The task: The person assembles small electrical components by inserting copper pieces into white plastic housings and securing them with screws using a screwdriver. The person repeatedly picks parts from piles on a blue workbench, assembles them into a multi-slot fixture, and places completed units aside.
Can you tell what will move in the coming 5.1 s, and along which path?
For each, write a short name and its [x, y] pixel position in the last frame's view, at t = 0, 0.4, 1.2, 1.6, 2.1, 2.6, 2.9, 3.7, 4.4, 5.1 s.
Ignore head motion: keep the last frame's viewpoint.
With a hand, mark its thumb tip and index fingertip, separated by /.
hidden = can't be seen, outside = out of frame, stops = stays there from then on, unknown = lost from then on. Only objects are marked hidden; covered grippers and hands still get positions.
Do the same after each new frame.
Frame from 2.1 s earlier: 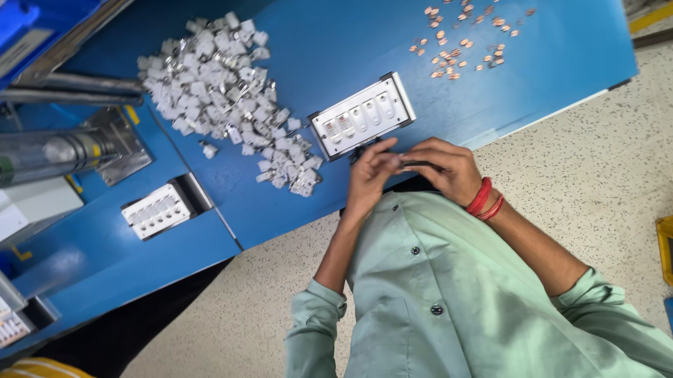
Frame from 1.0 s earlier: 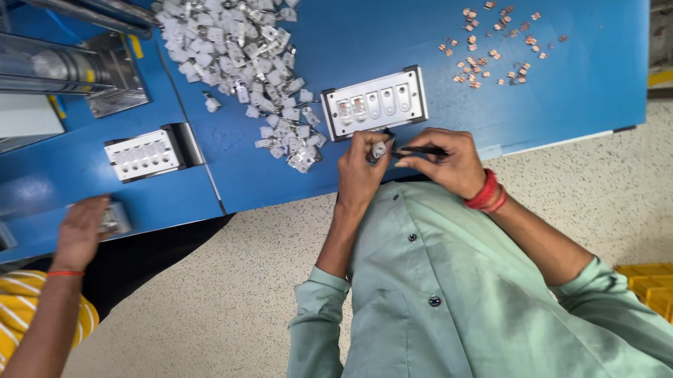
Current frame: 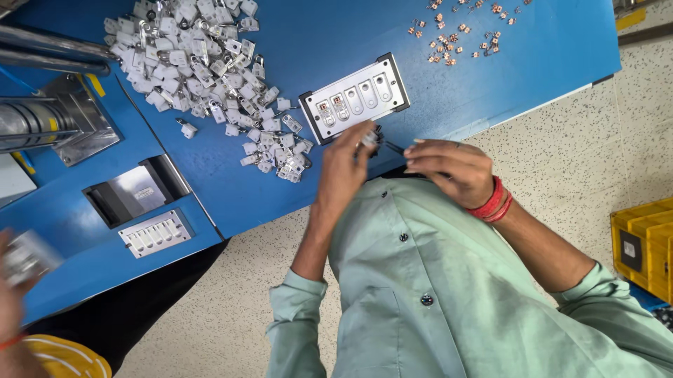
black tweezers: [397, 149] [434, 123] [434, 64] [417, 36] [384, 164] [379, 164] [381, 157] [408, 134] [411, 160] [453, 127]
white plastic housing: [369, 139] [364, 126] [354, 98] stops
white plastic housing: [187, 129] [187, 129] [187, 129] [187, 129] [187, 129] [187, 129] [167, 130] [376, 150] [372, 152] [370, 80]
left hand: [372, 146]/[370, 121] [362, 107]/[341, 81] [345, 160]/[334, 149] [348, 164]/[340, 153] [360, 158]/[360, 145] [288, 141]/[292, 134] [174, 123]/[145, 130] [377, 159]/[375, 135] [386, 156]/[385, 133] [384, 95]/[366, 75]
right hand: [414, 167]/[412, 162] [438, 136]/[441, 126] [416, 66]/[424, 57] [403, 48]/[411, 30] [372, 163]/[365, 156] [371, 175]/[363, 160] [372, 174]/[367, 160] [383, 158]/[388, 142] [403, 161]/[396, 154] [450, 133]/[456, 124]

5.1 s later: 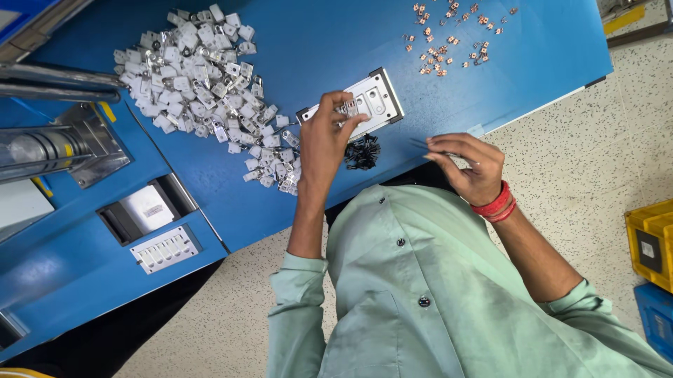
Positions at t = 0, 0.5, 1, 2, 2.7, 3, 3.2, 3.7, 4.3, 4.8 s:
black tweezers: [429, 147] [439, 138] [420, 74] [398, 164] [395, 141] [403, 142] [401, 147] [395, 152] [370, 149] [366, 136]
white plastic housing: hidden hidden hidden hidden hidden hidden hidden [284, 161] [338, 171] [345, 164]
left hand: [365, 117]/[348, 99] [350, 129]/[334, 119] [346, 166]/[338, 161] [370, 169]/[361, 149] [295, 135]/[287, 120] [283, 125]/[283, 117] [290, 133]/[284, 120] [296, 160]/[284, 151] [353, 164]/[346, 147] [363, 165]/[354, 144]
right hand: [427, 152]/[431, 145] [434, 141]/[436, 134] [417, 85]/[417, 78] [387, 166]/[379, 160] [388, 145]/[377, 139] [392, 147]/[387, 139] [387, 155]/[385, 145] [381, 161]/[380, 152] [365, 162]/[361, 154] [380, 177]/[377, 175]

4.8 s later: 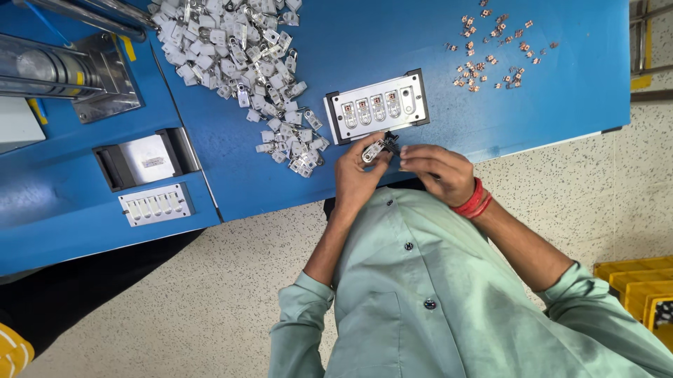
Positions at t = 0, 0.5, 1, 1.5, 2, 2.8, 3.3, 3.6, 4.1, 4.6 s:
black tweezers: [400, 127] [398, 113] [396, 99] [435, 123] [360, 129] [320, 140] [335, 153] [413, 140] [459, 95] [444, 85]
five-slot metal fixture plate: [377, 107] [377, 107] [377, 107] [366, 117] [282, 147] [113, 167] stops
five-slot metal fixture plate: [155, 205] [155, 205] [155, 205] [155, 205] [155, 205] [155, 205] [158, 218] [290, 178] [356, 122] [354, 108]
white plastic housing: [377, 107] [377, 107] [377, 107] [366, 117] [282, 147] [113, 167] stops
white plastic housing: [392, 103] [392, 103] [392, 103] [382, 115] [299, 143] [124, 164] stops
white plastic housing: [372, 151] [379, 152] [388, 101] [402, 111] [324, 136] [135, 161] stops
left hand: [387, 157]/[383, 135] [389, 160]/[388, 137] [358, 151]/[357, 134] [369, 129]/[365, 118] [291, 157]/[290, 144] [146, 207]/[123, 192] [201, 217]/[151, 194] [329, 194]/[287, 149] [414, 137]/[381, 87] [365, 172]/[359, 157]
right hand: [408, 169]/[407, 165] [413, 163]/[408, 157] [385, 120]/[388, 94] [401, 133]/[414, 103] [335, 145]/[344, 109] [304, 135]/[312, 128] [319, 148]/[321, 136] [393, 132]/[397, 121] [437, 95]/[445, 83] [419, 96]/[430, 86]

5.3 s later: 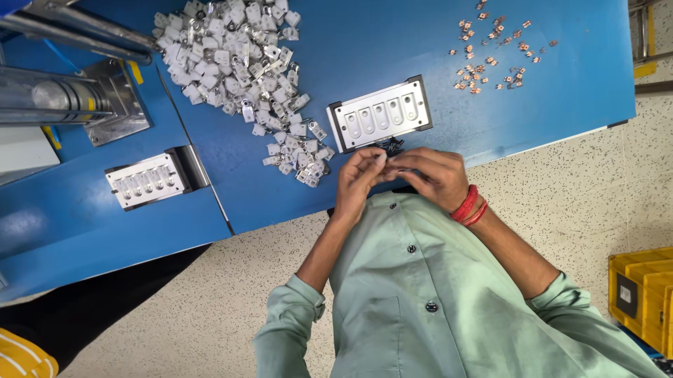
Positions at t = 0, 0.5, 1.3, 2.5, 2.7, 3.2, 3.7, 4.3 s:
black tweezers: [412, 171] [410, 165] [421, 167] [393, 168] [402, 158] [457, 144] [466, 83] [449, 124]
white plastic housing: hidden hidden [340, 161] [373, 159] [339, 119] [341, 113] stops
left hand: [379, 159]/[384, 154] [369, 161]/[369, 154] [346, 161]/[337, 158] [369, 160]/[372, 141] [347, 133]/[337, 114] [361, 149]/[356, 141] [366, 148]/[361, 143] [373, 165]/[374, 151]
right hand: [401, 172]/[397, 160] [393, 171]/[393, 160] [397, 181]/[397, 169] [405, 181]/[402, 174] [409, 171]/[408, 164] [447, 143]/[442, 138] [447, 87]/[455, 79] [419, 130]/[422, 112]

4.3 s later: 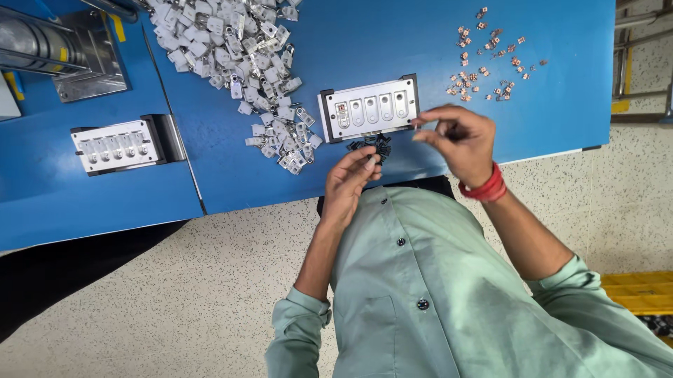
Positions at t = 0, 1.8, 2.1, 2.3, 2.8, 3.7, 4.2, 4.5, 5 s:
black tweezers: [450, 128] hidden hidden [545, 59] [532, 70] [409, 153] [392, 167] stops
left hand: [369, 164]/[372, 151] [385, 166]/[380, 164] [376, 163]/[371, 160] [383, 162]/[379, 155] [411, 169]/[408, 162] [375, 166]/[369, 153] [367, 182]/[362, 167] [354, 172]/[340, 154] [323, 152]/[312, 144]

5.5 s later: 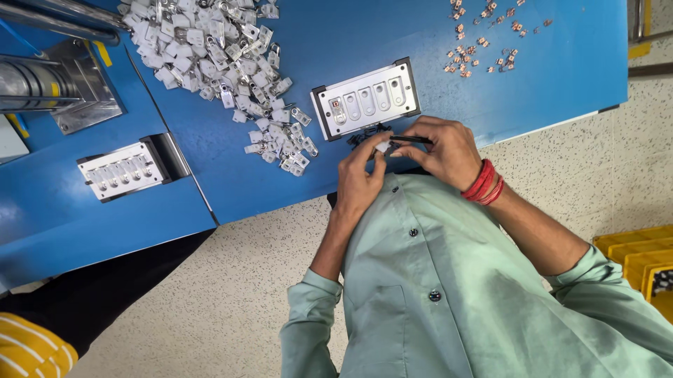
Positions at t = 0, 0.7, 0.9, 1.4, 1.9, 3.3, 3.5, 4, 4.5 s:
black tweezers: [410, 140] [402, 151] [401, 153] [413, 133] [470, 116] hidden hidden hidden [396, 157]
white plastic housing: [383, 146] [374, 147] [373, 149] [361, 103] [356, 98] stops
left hand: [381, 152]/[387, 131] [384, 151]/[384, 131] [383, 152]/[384, 131] [375, 120]/[360, 100] [347, 132]/[341, 126] [380, 143]/[382, 138] [379, 145]/[379, 142] [384, 170]/[377, 167] [317, 148]/[300, 133]
right hand: [400, 154]/[405, 139] [419, 165]/[415, 159] [415, 166]/[410, 159] [424, 147]/[427, 140] [460, 116]/[457, 110] [398, 150]/[397, 133] [394, 151]/[395, 136] [392, 175]/[386, 159] [382, 165]/[378, 158]

